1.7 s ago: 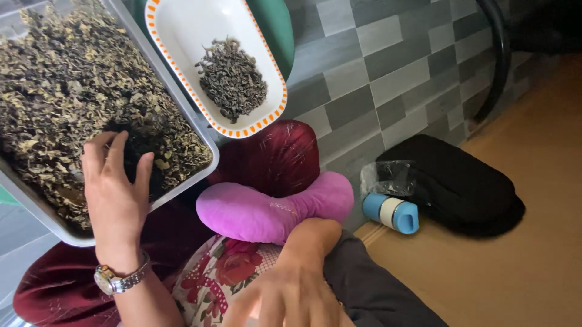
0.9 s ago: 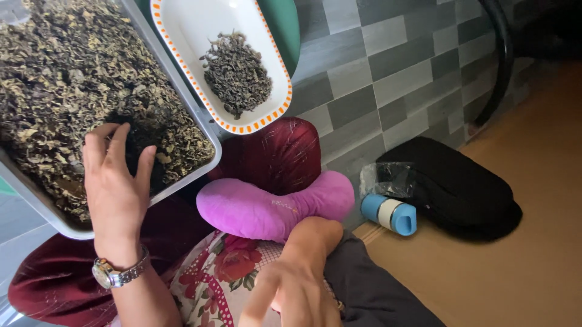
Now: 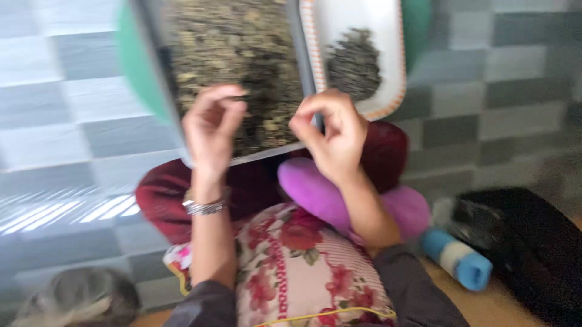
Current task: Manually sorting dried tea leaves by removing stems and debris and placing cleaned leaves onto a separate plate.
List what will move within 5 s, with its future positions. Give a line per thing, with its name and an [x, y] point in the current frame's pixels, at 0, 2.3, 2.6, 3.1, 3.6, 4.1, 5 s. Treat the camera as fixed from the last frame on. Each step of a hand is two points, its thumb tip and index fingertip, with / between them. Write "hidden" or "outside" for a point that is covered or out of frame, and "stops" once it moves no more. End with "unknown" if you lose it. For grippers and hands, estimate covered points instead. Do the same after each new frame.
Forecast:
small dried tea leaf piece: [238, 97] hidden hidden hidden [266, 109] [268, 105] [364, 67]
right hand: [294, 122]/[312, 110] [258, 101]/[260, 92] [255, 100]/[261, 95] [269, 92]/[269, 87] [271, 111]/[268, 108] [272, 106]/[271, 105] [355, 69]/[364, 61]

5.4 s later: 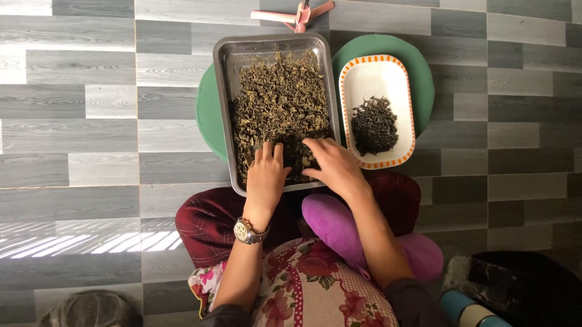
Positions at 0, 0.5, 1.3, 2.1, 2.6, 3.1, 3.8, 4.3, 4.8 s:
small clump of dried tea leaves: hidden hidden [296, 144] [295, 138] [295, 140] [297, 142] [383, 116] hidden hidden
left hand: [290, 171]/[279, 146] [292, 160]/[290, 138] [298, 151]/[293, 134] [293, 148]/[288, 131] [296, 149]/[293, 134] [291, 145]/[290, 135] [280, 142]/[280, 131] [283, 143]/[280, 132] [291, 152]/[282, 131]
right hand: [304, 172]/[306, 141] [300, 163]/[299, 140] [303, 149]/[301, 133] [303, 144]/[303, 136] [298, 144]/[305, 141] [304, 144]/[307, 140] [377, 117]/[386, 117] [302, 136]/[302, 119] [303, 139]/[302, 120]

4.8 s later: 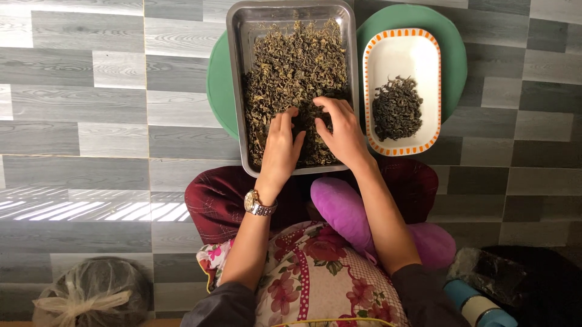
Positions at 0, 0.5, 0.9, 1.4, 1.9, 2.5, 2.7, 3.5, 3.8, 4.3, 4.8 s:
left hand: [302, 133]/[295, 110] [307, 133]/[302, 111] [306, 128]/[302, 113] [307, 127]/[302, 114] [306, 126]/[303, 119] [300, 124]/[299, 119] [300, 123]/[300, 118] [310, 127]/[310, 121] [300, 122]/[299, 118] [291, 116]/[289, 114] [298, 130]/[293, 124]
right hand: [317, 120]/[316, 100] [317, 125]/[314, 107] [318, 123]/[317, 110] [317, 123]/[318, 112] [325, 114]/[319, 112] [321, 118]/[320, 111] [321, 117]/[318, 111] [322, 117]/[306, 120] [326, 112]/[307, 117] [334, 108]/[312, 117] [399, 98]/[385, 103]

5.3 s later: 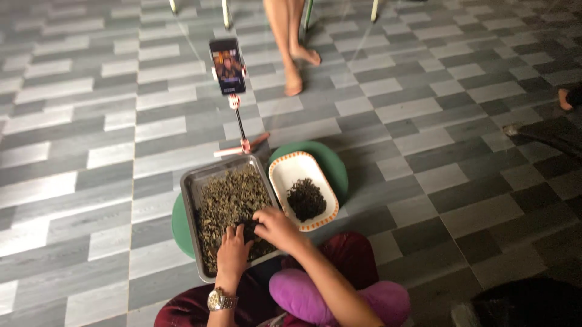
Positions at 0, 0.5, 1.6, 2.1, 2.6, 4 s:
left hand: [252, 241]/[241, 224] [249, 238]/[246, 225] [255, 230]/[252, 221] stops
right hand: [257, 224]/[257, 217] [262, 246]/[257, 228] [261, 226]/[260, 218] [258, 230]/[255, 221] stops

